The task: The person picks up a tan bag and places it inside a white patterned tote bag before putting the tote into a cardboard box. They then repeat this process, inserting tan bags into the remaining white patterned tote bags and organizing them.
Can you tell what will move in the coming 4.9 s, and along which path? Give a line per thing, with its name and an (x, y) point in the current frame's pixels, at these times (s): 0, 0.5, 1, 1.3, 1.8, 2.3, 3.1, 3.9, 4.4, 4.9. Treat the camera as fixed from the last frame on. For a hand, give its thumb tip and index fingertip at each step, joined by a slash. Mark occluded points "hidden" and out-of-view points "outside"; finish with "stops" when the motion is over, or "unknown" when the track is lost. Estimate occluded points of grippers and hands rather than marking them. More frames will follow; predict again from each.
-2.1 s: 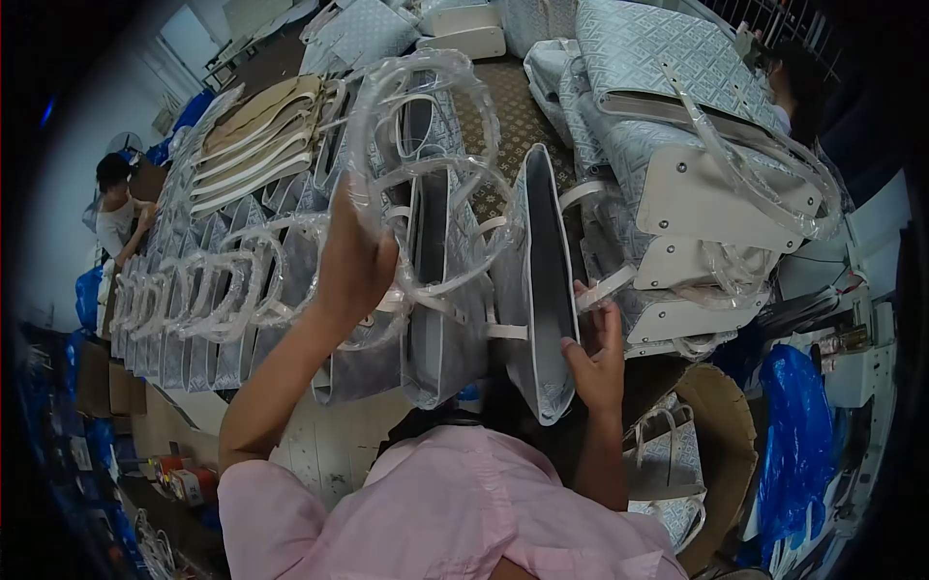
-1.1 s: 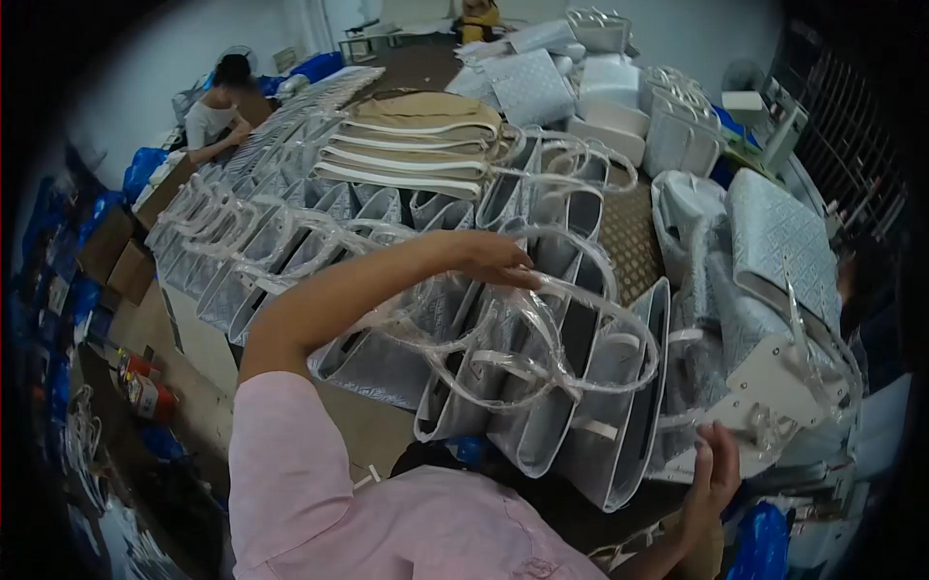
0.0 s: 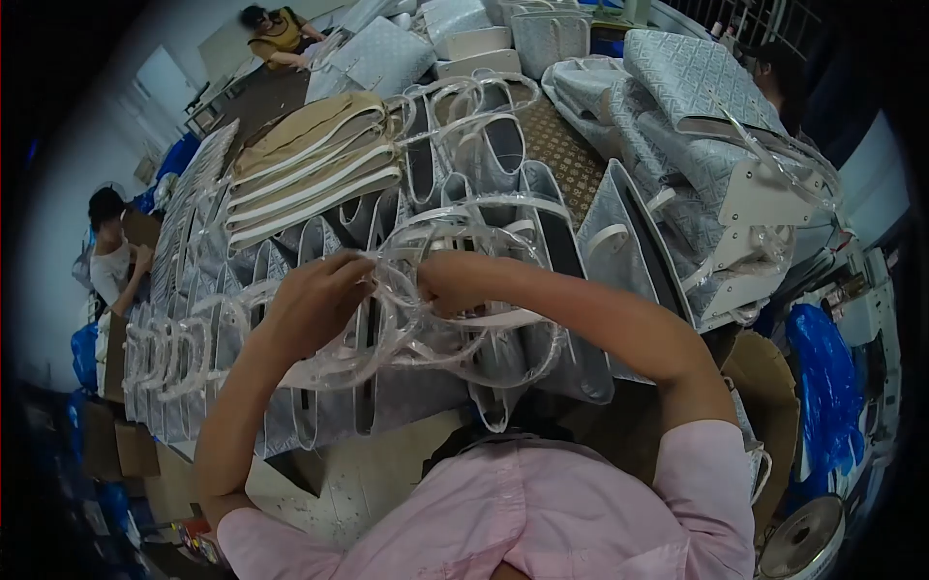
left hand: (360, 299)/(369, 271) (409, 290)/(416, 279) (392, 328)/(382, 308) (384, 316)/(375, 269) (417, 341)/(409, 293) (302, 222)/(293, 204) (365, 174)/(356, 145) unknown
right hand: (445, 310)/(444, 302) (477, 294)/(464, 291) (438, 292)/(441, 293) (464, 272)/(453, 269) (428, 337)/(425, 324) (491, 204)/(486, 199) (361, 89)/(365, 86) unknown

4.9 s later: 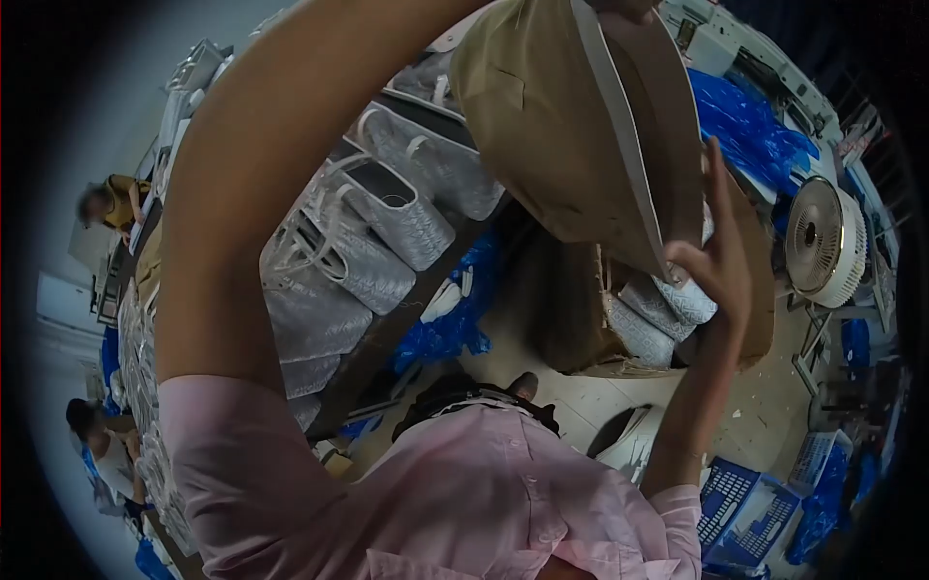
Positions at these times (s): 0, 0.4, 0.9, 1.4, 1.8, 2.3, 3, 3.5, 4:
white patterned tote with short handles: (443, 159) (443, 159) (443, 159) (472, 163) (469, 164) (443, 143) (432, 152) (441, 155) (430, 167)
tan liner bag with white trim: hidden (581, 126) (623, 251) (648, 321) (644, 327) (624, 323) outside (333, 27) (373, 77)

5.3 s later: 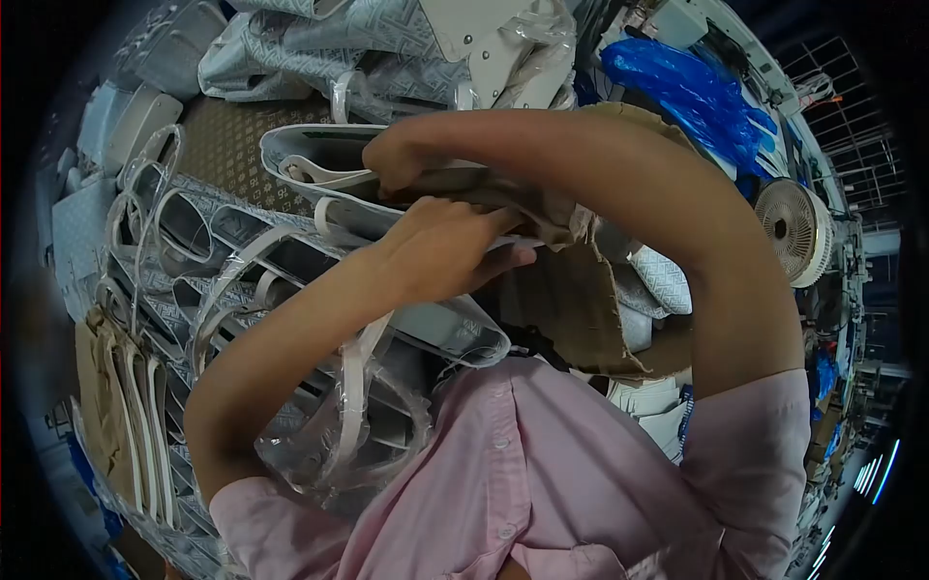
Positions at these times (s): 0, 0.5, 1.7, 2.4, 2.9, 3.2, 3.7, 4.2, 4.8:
white patterned tote with short handles: (399, 196) (377, 186) (419, 194) (407, 178) (410, 179) (404, 178) (409, 172) (433, 182) (439, 193)
tan liner bag with white trim: (450, 186) (347, 179) (409, 191) (378, 177) (379, 179) (380, 177) (389, 176) (433, 182) (428, 185)
left hand: (522, 245)/(515, 220) (500, 258)/(513, 243) (295, 169)/(303, 154) (300, 172)/(306, 155) (299, 179)/(306, 160) (301, 177)/(310, 159) (317, 181)/(315, 163) (315, 157)/(315, 161) (309, 159)/(314, 166)
right hand: (388, 191)/(392, 186) (384, 208)/(382, 208) (354, 184)/(357, 156) (376, 167)/(343, 146) (372, 167)/(340, 149) (373, 164)/(350, 145) (382, 171)/(359, 147) (360, 154)/(348, 135) (333, 147)/(358, 148)

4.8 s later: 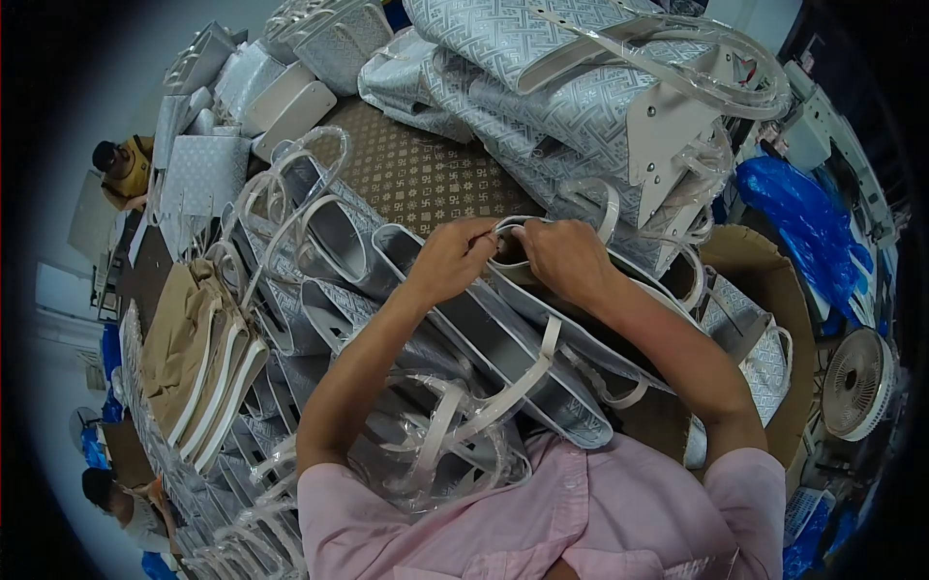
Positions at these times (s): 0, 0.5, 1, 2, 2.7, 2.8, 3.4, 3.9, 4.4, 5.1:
white patterned tote with short handles: (595, 312) (596, 313) (619, 322) (623, 331) (622, 326) (619, 323) (572, 280) (618, 293) (608, 287) (590, 287)
tan liner bag with white trim: (588, 302) (593, 306) (617, 313) (629, 323) (626, 320) (622, 317) (574, 267) (619, 273) (596, 267) (587, 274)
left hand: (490, 239)/(490, 244) (501, 243)/(496, 245) (521, 241)/(515, 246) (526, 266)/(495, 284) (523, 255)/(494, 271) (522, 242)/(493, 253) (481, 191)/(473, 188) (647, 331)/(685, 325) (631, 337)/(664, 326) (637, 345)/(657, 330)
right hand: (516, 236)/(535, 242) (517, 236)/(537, 244) (557, 243)/(574, 244) (533, 247)/(535, 246) (531, 236)/(527, 233) (524, 228)/(524, 227) (681, 366)/(687, 335) (662, 366)/(687, 328) (655, 370)/(680, 336) (636, 370)/(672, 320)

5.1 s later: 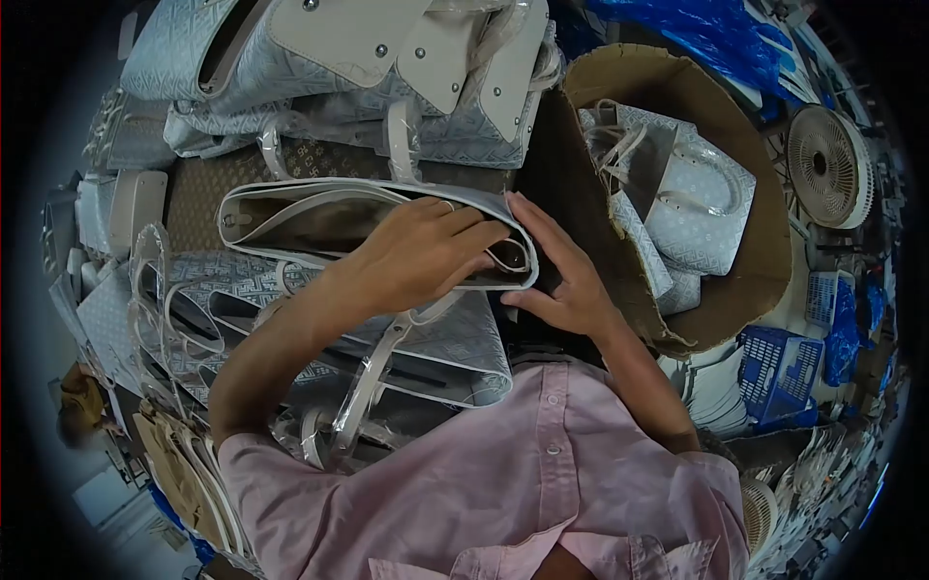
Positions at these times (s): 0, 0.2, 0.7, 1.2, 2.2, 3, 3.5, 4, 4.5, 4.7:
white patterned tote with short handles: (380, 235) (387, 219) (444, 204) (442, 208) (414, 217) (426, 213) (450, 221) (444, 228) (419, 221) (411, 214)
tan liner bag with white trim: (363, 226) (363, 210) (405, 197) (399, 201) (380, 216) (413, 207) (443, 211) (437, 219) (412, 211) (408, 207)
left hand: (482, 264)/(498, 232) (482, 253)/(501, 219) (500, 249)/(516, 212) (500, 250)/(511, 214) (512, 260)/(519, 225) (540, 264)/(531, 221) (537, 254)/(524, 239) (536, 255)/(527, 245) (545, 238)/(525, 222) (543, 230)/(525, 216)
right hand: (506, 288)/(518, 205) (507, 292)/(502, 192) (539, 281)/(543, 237) (538, 269)/(550, 241) (560, 258)/(548, 237) (551, 229)/(546, 222) (545, 227)/(536, 221) (543, 222)/(530, 209) (545, 205)/(521, 206) (542, 204)/(520, 194)

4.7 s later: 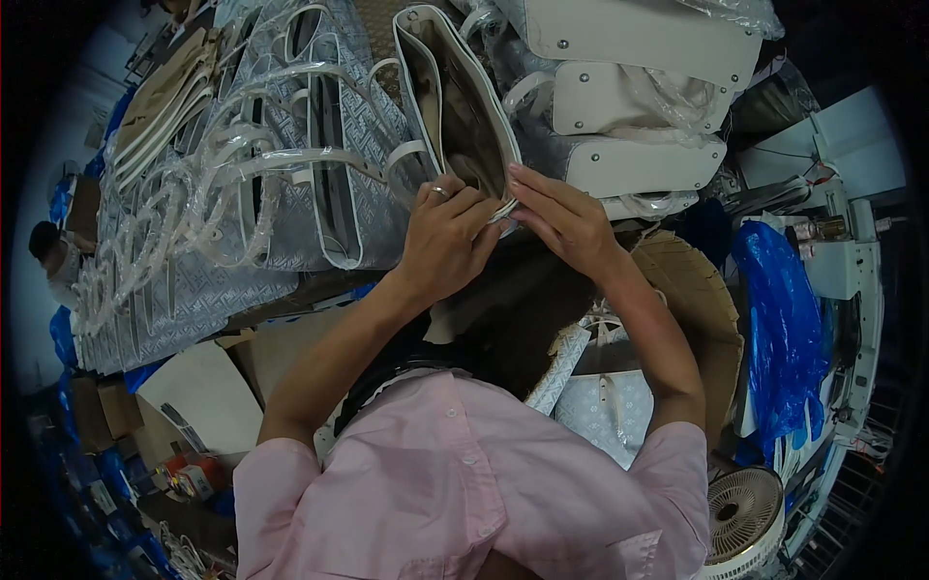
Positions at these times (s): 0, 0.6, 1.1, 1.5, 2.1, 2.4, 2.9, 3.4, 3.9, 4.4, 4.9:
white patterned tote with short handles: (454, 116) (436, 112) (432, 112) (451, 158) (465, 175) (472, 176) (473, 166) (467, 160) (459, 126) (442, 128) (454, 138)
tan liner bag with white trim: (459, 112) (439, 107) (443, 98) (463, 142) (469, 158) (473, 163) (475, 153) (473, 152) (464, 123) (452, 119) (475, 125)
left hand: (499, 227)/(501, 205) (496, 233)/(497, 210) (497, 251)/(493, 227) (465, 252)/(456, 189) (455, 222)/(446, 181) (453, 216)/(436, 189) (464, 238)/(483, 217) (488, 256)/(493, 228) (523, 251)/(506, 248) (388, 53)/(373, 56) (400, 53)/(402, 49)
right hand: (520, 216)/(514, 185) (519, 215)/(499, 192) (515, 235)/(513, 222) (493, 257)/(493, 241) (481, 244)/(488, 227) (492, 245)/(498, 236) (512, 248)/(507, 213) (519, 247)/(511, 225) (539, 235)/(530, 205) (466, 249)/(477, 220) (526, 243)/(539, 234)

